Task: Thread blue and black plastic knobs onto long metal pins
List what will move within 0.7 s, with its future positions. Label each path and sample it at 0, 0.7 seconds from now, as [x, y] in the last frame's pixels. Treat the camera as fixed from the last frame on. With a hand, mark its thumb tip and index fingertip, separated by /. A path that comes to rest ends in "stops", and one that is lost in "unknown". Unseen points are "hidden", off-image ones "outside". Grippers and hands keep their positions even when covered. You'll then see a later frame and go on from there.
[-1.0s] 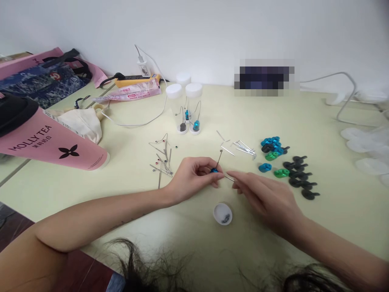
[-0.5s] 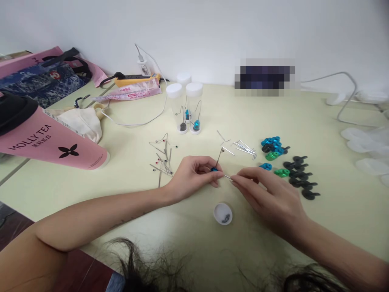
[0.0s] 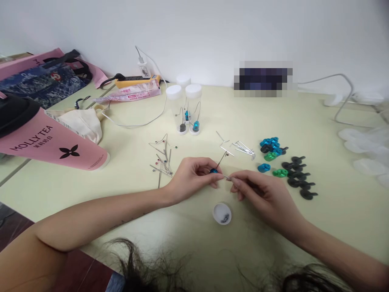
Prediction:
blue knob with bent metal pin: [214, 171] [208, 157]
left hand: [227, 179]/[223, 176] [218, 159]/[216, 159]

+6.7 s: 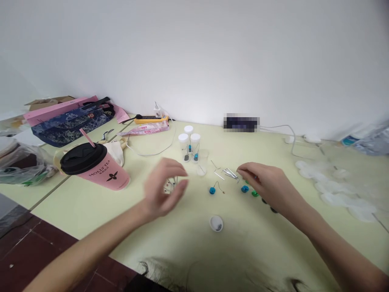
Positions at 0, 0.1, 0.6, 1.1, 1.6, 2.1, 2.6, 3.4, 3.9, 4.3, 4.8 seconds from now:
blue knob with bent metal pin: [212, 191] [212, 191] [212, 191] [218, 208] [216, 208] [212, 192] [208, 186] [212, 193] [210, 188] [209, 184] [212, 180]
left hand: [189, 183]/[191, 173] [204, 189]/[206, 183] [214, 194]/[214, 193] [223, 203]/[215, 192] [220, 202]/[228, 205] [210, 184]/[223, 185] [208, 182]/[216, 178] [217, 197]/[217, 192] [216, 195]/[213, 187] [213, 190]/[211, 184] [219, 184]/[216, 179]
right hand: [243, 172]/[241, 179] [240, 172]/[239, 180] [244, 171]/[245, 178] [239, 176]/[239, 182] [229, 187]/[231, 192] [234, 185]/[227, 188] [227, 191]/[216, 186] unknown

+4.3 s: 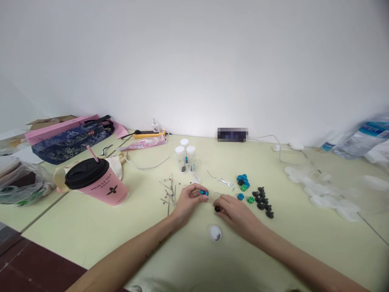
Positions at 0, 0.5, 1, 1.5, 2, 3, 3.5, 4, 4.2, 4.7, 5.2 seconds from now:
blue knob with bent metal pin: [204, 192] [208, 188] [207, 191] [211, 197] [211, 198] [214, 203] stops
black plastic knob with stem: [217, 208] [219, 205] [221, 202] [223, 199] [224, 201] [222, 207] [223, 208] stops
left hand: [209, 198]/[207, 192] [214, 192]/[212, 188] [213, 193]/[210, 191] [216, 200]/[214, 196] [216, 203]/[215, 197] [219, 207]/[217, 203] [219, 209]/[218, 203] stops
right hand: [219, 211]/[217, 211] [220, 206]/[220, 212] [220, 206]/[217, 207] [224, 200]/[220, 197] [223, 204]/[223, 199] [224, 210]/[223, 208] [223, 211]/[222, 209] [222, 212]/[222, 208] [221, 213]/[223, 210] [222, 210]/[222, 208] [223, 201]/[216, 199]

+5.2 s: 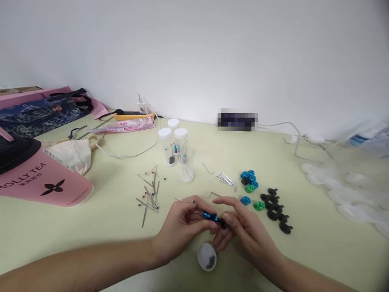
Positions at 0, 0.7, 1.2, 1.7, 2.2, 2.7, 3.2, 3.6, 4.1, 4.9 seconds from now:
blue knob with bent metal pin: [210, 217] [209, 212] [210, 216] [210, 218] [205, 204] [207, 210] [206, 206] [203, 200] stops
black plastic knob with stem: [223, 223] [220, 217] [222, 221] [224, 224] [218, 210] [220, 216] [221, 214] [216, 205] stops
left hand: [217, 226]/[216, 216] [217, 220]/[215, 211] [218, 227]/[216, 214] [219, 229]/[218, 217] [212, 212]/[209, 203] [216, 220]/[212, 210] [215, 216]/[212, 206] [210, 205]/[208, 199] stops
right hand: [224, 211]/[213, 204] [220, 215]/[212, 204] [224, 215]/[218, 211] [224, 212]/[226, 233] [226, 210]/[221, 203] [221, 217]/[222, 224] [228, 209]/[222, 230] [242, 205]/[220, 200] [238, 202]/[218, 201] [238, 203]/[219, 200]

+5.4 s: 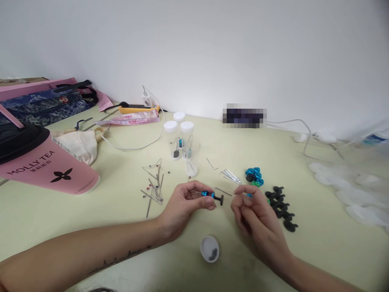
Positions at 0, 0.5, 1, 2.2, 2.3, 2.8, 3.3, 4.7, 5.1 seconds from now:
blue knob with bent metal pin: [207, 194] [208, 194] [207, 194] [211, 199] [211, 201] [211, 203] stops
black plastic knob with stem: [221, 200] [220, 200] [220, 199] [222, 205] [222, 206] [222, 206] [223, 208] stops
left hand: [215, 199]/[212, 193] [215, 199]/[213, 193] [214, 199]/[214, 193] [219, 209]/[216, 199] [220, 210]/[216, 200] [219, 210]/[216, 201] [220, 214]/[218, 204] stops
right hand: [239, 200]/[235, 193] [240, 200]/[231, 197] [236, 205]/[221, 194] [225, 205]/[222, 207] [226, 204]/[226, 220] [221, 208]/[219, 210] [219, 211]/[223, 212] [221, 213]/[229, 220] [222, 211]/[230, 222]

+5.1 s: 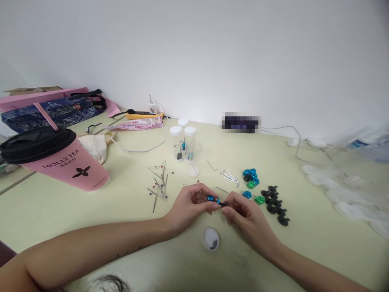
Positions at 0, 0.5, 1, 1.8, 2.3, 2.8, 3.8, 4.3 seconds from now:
right hand: [221, 205]/[228, 215] [219, 207]/[227, 214] [222, 204]/[230, 221] [223, 202]/[225, 212] [223, 201]/[223, 208] [224, 199]/[226, 212] [228, 196]/[225, 213] [229, 197]/[226, 216]

